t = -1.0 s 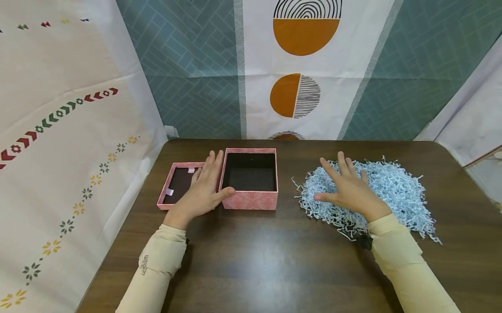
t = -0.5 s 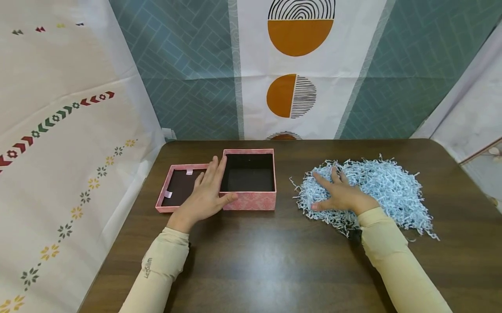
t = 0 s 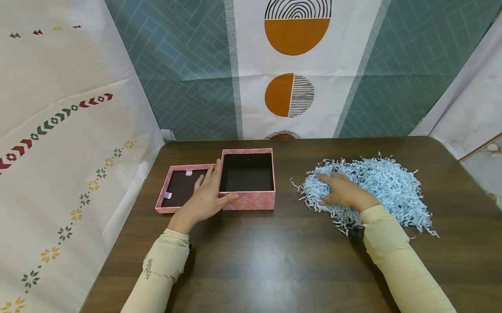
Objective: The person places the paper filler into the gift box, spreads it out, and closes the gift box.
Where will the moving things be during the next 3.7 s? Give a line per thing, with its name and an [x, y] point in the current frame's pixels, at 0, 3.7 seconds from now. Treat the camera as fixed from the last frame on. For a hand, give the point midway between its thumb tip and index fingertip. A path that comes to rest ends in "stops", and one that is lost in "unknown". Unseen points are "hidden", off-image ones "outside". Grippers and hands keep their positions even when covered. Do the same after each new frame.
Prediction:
light blue shredded paper filler: [367, 194] [313, 107]
right hand: [316, 189] [317, 29]

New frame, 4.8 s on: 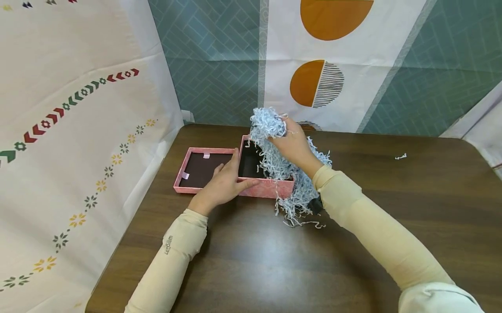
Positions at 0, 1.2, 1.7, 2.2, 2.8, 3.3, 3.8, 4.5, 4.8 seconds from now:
light blue shredded paper filler: [287, 165] [285, 180] [290, 175] [288, 173] [288, 173] [285, 159] [264, 152] [254, 158] [249, 163]
right hand: [266, 125] [259, 149] [303, 164] [286, 176] [302, 175] [304, 146] [269, 135] [254, 161] [244, 170]

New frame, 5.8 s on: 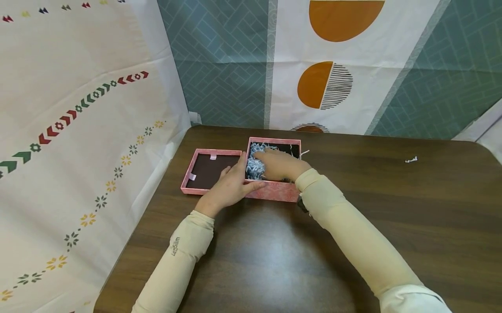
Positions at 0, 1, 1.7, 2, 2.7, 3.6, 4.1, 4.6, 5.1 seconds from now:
light blue shredded paper filler: [257, 163] [267, 164] [261, 162] [260, 163] [272, 164] stops
right hand: [253, 167] [276, 155] [264, 168] [262, 159] [294, 154] [307, 148] unknown

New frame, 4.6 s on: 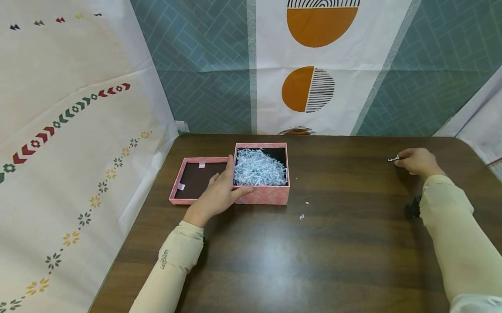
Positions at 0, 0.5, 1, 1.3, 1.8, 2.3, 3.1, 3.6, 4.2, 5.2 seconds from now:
small light blue paper strip: [390, 161] [385, 164] [361, 171] [342, 172] [310, 173] [295, 177] [307, 200] [309, 203] [309, 202] [306, 213]

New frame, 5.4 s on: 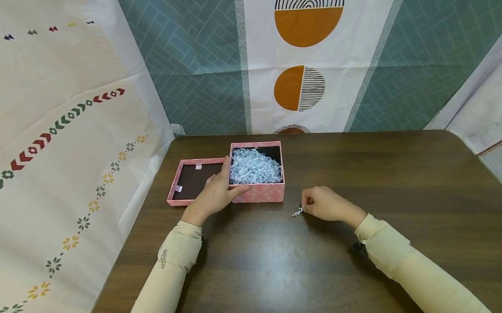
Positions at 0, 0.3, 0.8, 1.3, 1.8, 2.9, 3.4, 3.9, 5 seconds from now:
right hand: [304, 209] [305, 212] [300, 210] [300, 212] [304, 209] [269, 140] [279, 159] [297, 205] [294, 219]

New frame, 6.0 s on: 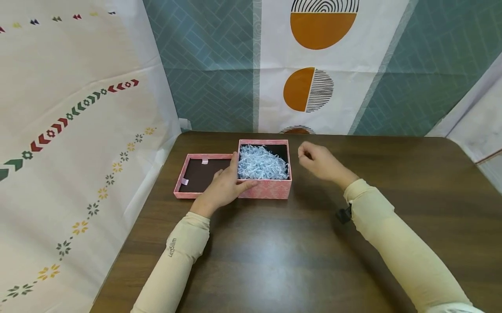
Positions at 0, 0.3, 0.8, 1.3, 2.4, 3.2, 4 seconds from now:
pink gift box lid with ribbon bow: [205, 175] [205, 175] [205, 175] [205, 175] [199, 170] [202, 132] [262, 136]
right hand: [298, 159] [285, 140] [282, 140] [265, 149] [213, 167] [230, 139] [285, 148]

